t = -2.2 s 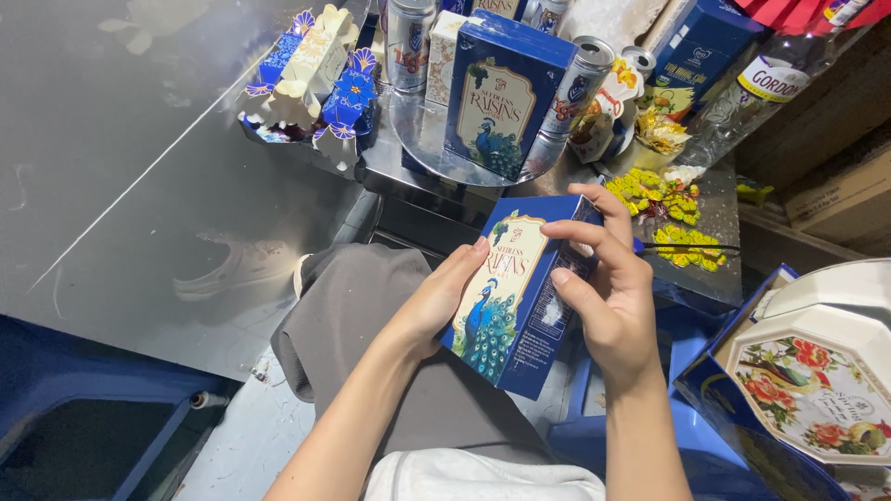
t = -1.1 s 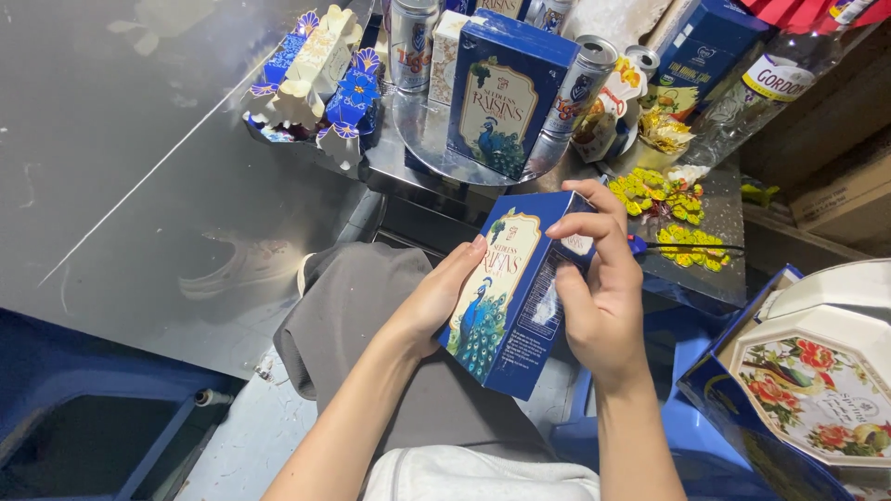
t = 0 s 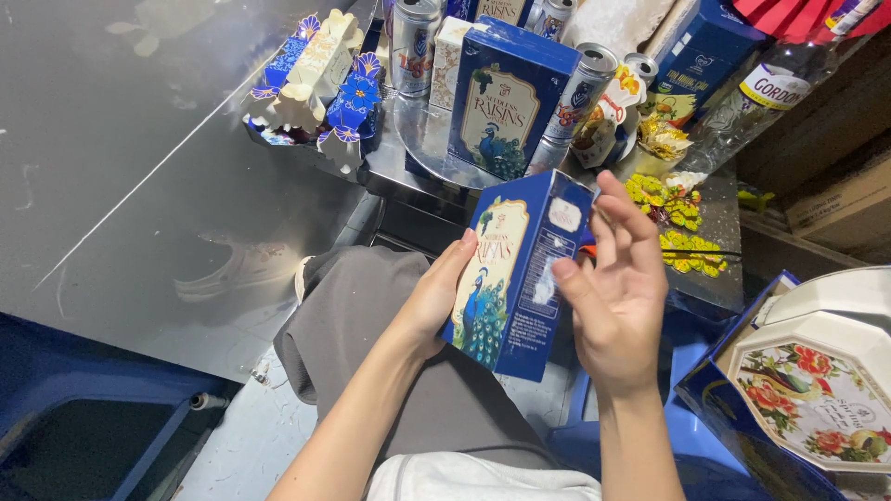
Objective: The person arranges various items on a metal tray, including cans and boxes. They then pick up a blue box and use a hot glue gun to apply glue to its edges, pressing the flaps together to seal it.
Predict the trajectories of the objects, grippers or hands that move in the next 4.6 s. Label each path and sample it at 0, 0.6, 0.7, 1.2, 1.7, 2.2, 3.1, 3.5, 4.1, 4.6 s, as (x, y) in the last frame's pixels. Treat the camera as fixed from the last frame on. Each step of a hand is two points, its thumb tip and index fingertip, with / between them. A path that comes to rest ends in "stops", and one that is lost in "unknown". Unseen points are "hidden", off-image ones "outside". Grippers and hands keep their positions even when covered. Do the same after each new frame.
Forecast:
left hand: (483, 219)/(501, 253) (468, 232)/(488, 246) (466, 232)/(486, 247) (469, 225)/(488, 249) (472, 223)/(490, 254) (475, 221)/(493, 253) (480, 239)/(489, 262) (481, 229)/(497, 267) (482, 231)/(498, 267) (488, 230)/(504, 270)
right hand: (555, 263)/(600, 201) (544, 255)/(603, 241) (544, 256)/(601, 244) (545, 256)/(577, 258) (557, 256)/(570, 299) (555, 260)/(582, 283) (577, 263)/(588, 273) (584, 260)/(597, 284) (575, 259)/(597, 274) (581, 260)/(589, 288)

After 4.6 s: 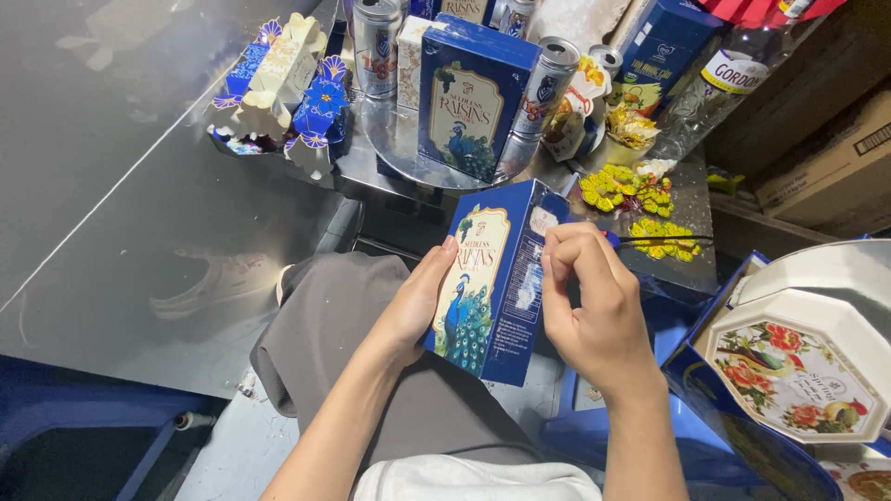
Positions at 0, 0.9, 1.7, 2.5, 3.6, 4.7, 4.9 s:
blue peacock raisins box: (496, 281) (497, 286) (497, 289) (494, 285) (485, 264) (453, 234) (452, 235)
left hand: (458, 230)/(478, 269) (461, 245)/(471, 266) (463, 231)/(484, 270) (459, 234)/(475, 272) (436, 226)/(455, 257) (403, 227)/(418, 237) (403, 226)/(419, 238)
right hand: (550, 256)/(558, 283) (552, 267)/(567, 280) (575, 255)/(593, 281) (555, 260)/(580, 271) (558, 254)/(568, 268) (485, 277)/(497, 244) (487, 278)/(508, 263)

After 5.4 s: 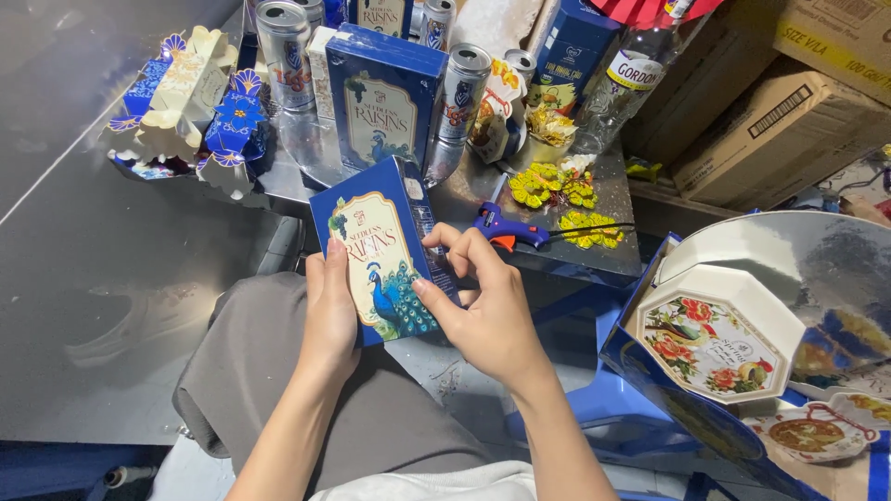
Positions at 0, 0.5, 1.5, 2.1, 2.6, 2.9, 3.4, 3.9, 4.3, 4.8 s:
right hand: (417, 284)/(454, 281) (412, 279)/(434, 273) (421, 282)/(471, 283) (432, 283)/(486, 278) (425, 279)/(470, 278) (426, 281)/(461, 291) (419, 284)/(471, 291) (425, 282)/(484, 288) (430, 278)/(478, 265) (419, 289)/(458, 276)

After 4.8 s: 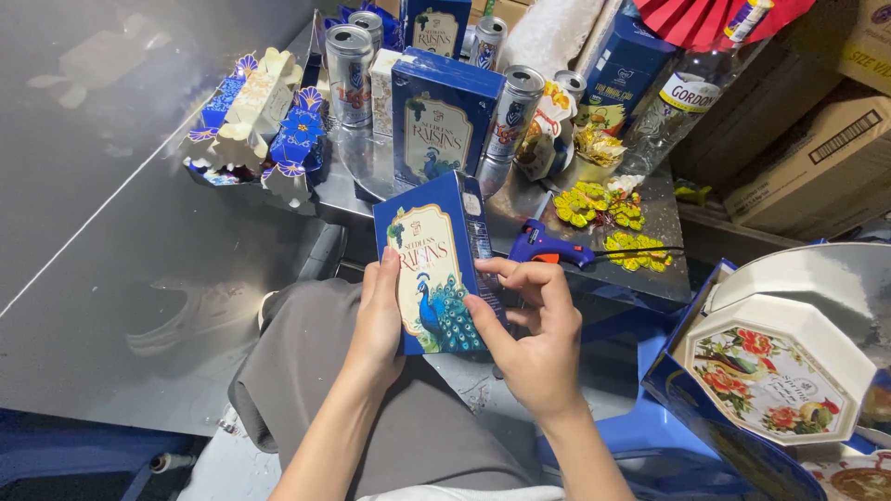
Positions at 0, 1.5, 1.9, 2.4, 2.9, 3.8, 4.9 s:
right hand: (471, 302)/(511, 291) (473, 296)/(513, 296) (474, 293)/(515, 309) (483, 291)/(522, 322) (478, 290)/(512, 315) (482, 281)/(524, 309) (480, 280)/(519, 315)

